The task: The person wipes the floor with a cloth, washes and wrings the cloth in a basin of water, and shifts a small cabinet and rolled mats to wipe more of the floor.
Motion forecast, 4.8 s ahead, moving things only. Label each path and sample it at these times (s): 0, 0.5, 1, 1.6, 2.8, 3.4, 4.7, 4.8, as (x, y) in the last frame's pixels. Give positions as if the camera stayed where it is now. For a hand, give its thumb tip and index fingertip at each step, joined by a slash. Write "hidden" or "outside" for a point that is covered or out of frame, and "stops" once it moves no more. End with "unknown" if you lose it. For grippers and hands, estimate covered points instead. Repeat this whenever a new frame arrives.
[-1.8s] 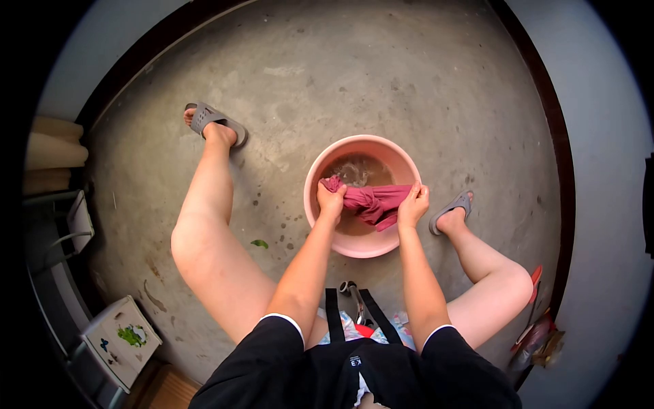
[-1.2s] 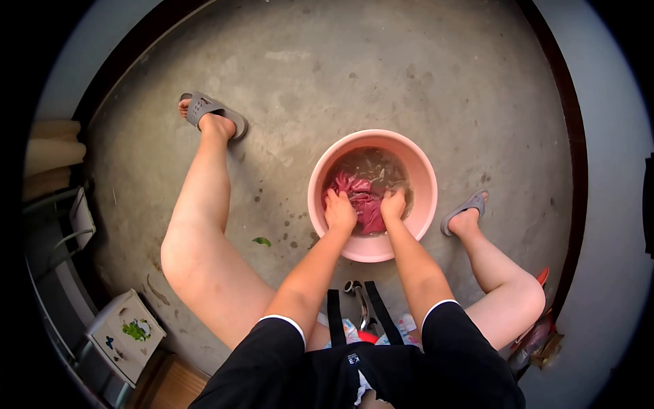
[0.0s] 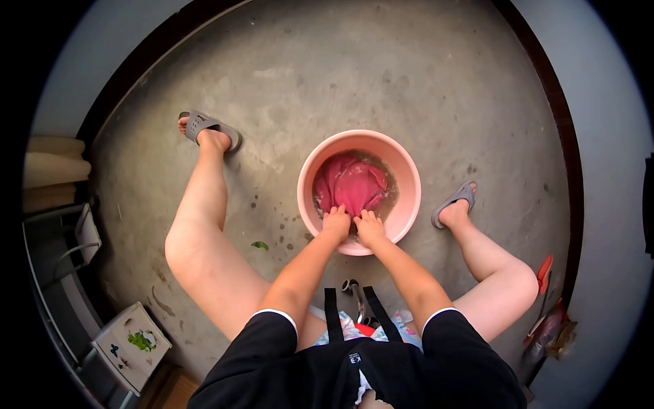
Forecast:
dark pink cloth: (350, 184) (351, 182) (353, 188) (361, 183) (362, 183) (343, 182) (354, 204) (352, 191)
left hand: (343, 226)/(345, 217) (343, 202)/(340, 177) (349, 174)/(343, 171) (350, 181)/(342, 174) (350, 180)/(341, 178) (335, 174)/(346, 178) (343, 207)/(337, 200) (339, 190)/(328, 171)
right hand: (359, 223)/(358, 215) (357, 202)/(361, 178) (347, 186)/(353, 178) (368, 178)/(373, 175) (362, 176)/(369, 176) (338, 186)/(341, 179) (362, 195)/(366, 183) (368, 187)/(375, 174)

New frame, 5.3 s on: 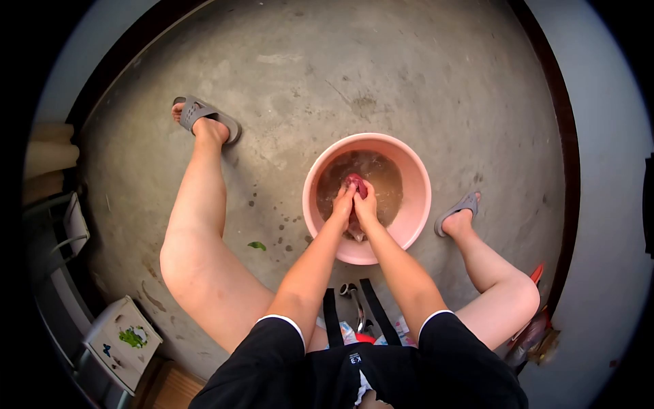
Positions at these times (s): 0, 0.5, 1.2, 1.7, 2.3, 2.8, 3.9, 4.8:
dark pink cloth: (356, 186) (368, 193) (349, 208) (383, 208) (373, 206) (380, 212) (386, 229) (345, 200)
left hand: (355, 187)/(348, 181) (358, 178)/(350, 179) (348, 183)/(353, 189) (387, 195)/(396, 204) (389, 222)/(372, 205) (390, 212)/(396, 215) (386, 250)/(380, 240) (344, 227)/(328, 194)
right hand: (354, 192)/(365, 182) (378, 175)/(381, 174) (358, 217)/(352, 212) (390, 184)/(377, 181) (368, 205)/(375, 198) (375, 200)/(372, 189) (386, 210)/(391, 209) (376, 239)/(377, 237)

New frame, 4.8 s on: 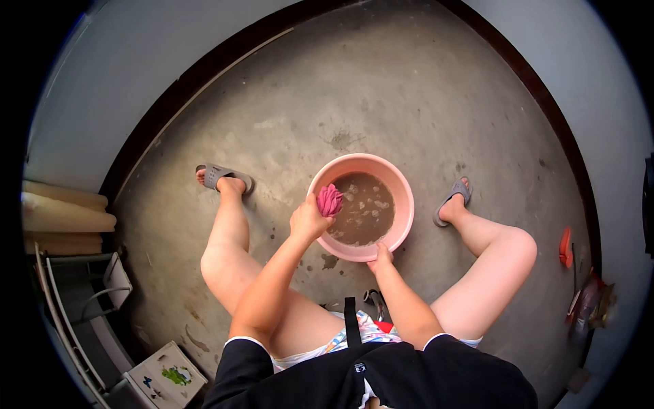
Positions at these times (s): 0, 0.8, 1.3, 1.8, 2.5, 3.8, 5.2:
dark pink cloth: (328, 201) (321, 198) (334, 222) (329, 241) (321, 260) (266, 235) (249, 267)
pink plastic basin: (361, 208) (370, 166) (373, 145) stops
left hand: (332, 220)/(316, 201) (324, 216)/(310, 197) (339, 229)/(323, 217) (329, 244)/(321, 221) (320, 262)/(310, 245) (214, 269)/(210, 260) (189, 262)/(191, 254)
right hand: (378, 240)/(381, 241) (377, 206)/(375, 204) (365, 205)/(368, 198) (337, 246)/(342, 236) (331, 267)/(321, 235) (318, 188)/(315, 188) (263, 217)/(247, 232)

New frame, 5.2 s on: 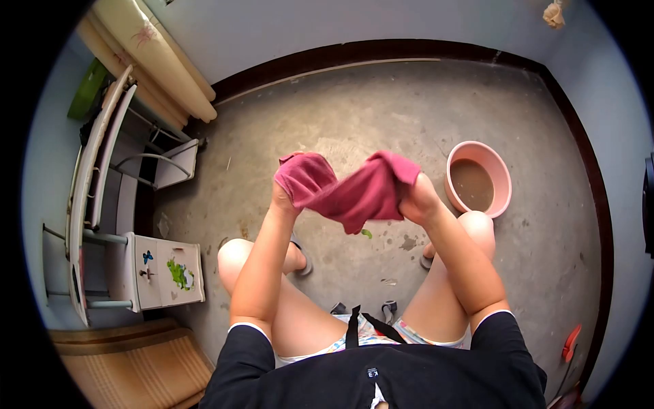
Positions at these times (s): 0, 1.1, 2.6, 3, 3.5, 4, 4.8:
dark pink cloth: (349, 192) (351, 208) (368, 209) (359, 206) (353, 253) (339, 247) (313, 294)
left hand: (294, 159)/(302, 155) (365, 186)/(369, 178) (358, 208)/(355, 204) (324, 202)/(330, 199) (327, 189)/(359, 221) (321, 246)/(322, 236) (283, 272)/(283, 281)
right hand: (396, 154)/(373, 160) (359, 209)/(352, 204) (379, 201)/(375, 196) (389, 202)/(385, 197) (366, 203)/(351, 219) (349, 230)/(358, 201) (305, 278)/(303, 276)

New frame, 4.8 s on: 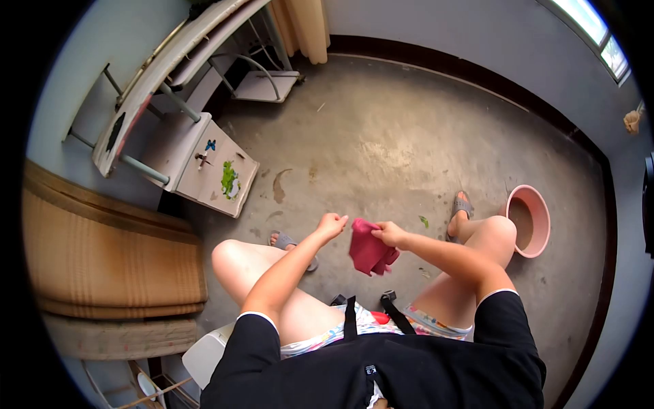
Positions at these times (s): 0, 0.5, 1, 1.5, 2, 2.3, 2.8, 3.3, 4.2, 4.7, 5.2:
dark pink cloth: (370, 248) (374, 210) (387, 159) (362, 265) (391, 166) (379, 258) (410, 175) (395, 279) (418, 282) (430, 200) (386, 301)
left hand: (348, 218)/(342, 227) (333, 233)/(322, 212) (336, 241)/(324, 211) (323, 234)/(325, 213) (326, 238)/(324, 214) (334, 230)/(324, 211) (364, 242)/(353, 226) stops
right hand: (371, 230)/(367, 228) (360, 226)/(362, 213) (367, 161)/(376, 150) (365, 279)/(354, 274) (386, 175)/(386, 163) (375, 274)/(369, 259) (401, 177)/(408, 167) (384, 292)/(387, 276) (406, 290)/(422, 278) (416, 199)/(428, 188) (388, 318)/(377, 305)

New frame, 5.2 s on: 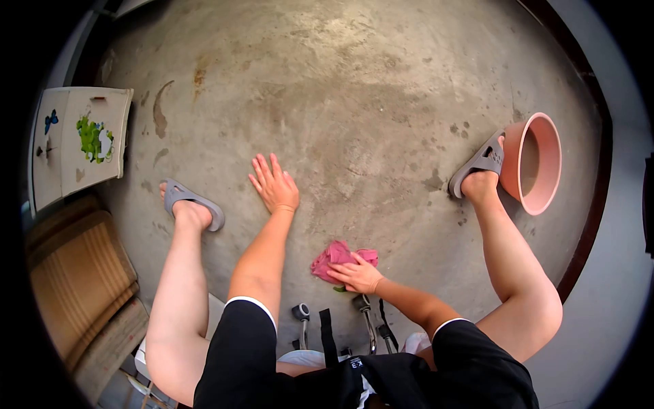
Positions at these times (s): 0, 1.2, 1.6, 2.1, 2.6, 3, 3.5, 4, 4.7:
dark pink cloth: (342, 263) (398, 198) (447, 225) (382, 227) (349, 264) (418, 153) (314, 271) (399, 158) (296, 133)
left hand: (285, 173)/(272, 153) (320, 235)/(309, 192) (320, 234)/(310, 191) (319, 234)/(308, 190) (319, 233)/(308, 189) (319, 232)/(306, 191) (270, 233)/(259, 212) (271, 268)/(243, 232) (232, 233)/(210, 215)
right hand: (348, 287)/(330, 272) (376, 204)/(397, 182) (436, 215)/(458, 219) (382, 235)/(383, 230) (341, 278)/(340, 274) (416, 161)/(422, 153) (320, 287)/(312, 286) (376, 152)/(395, 144) (312, 147)/(306, 131)

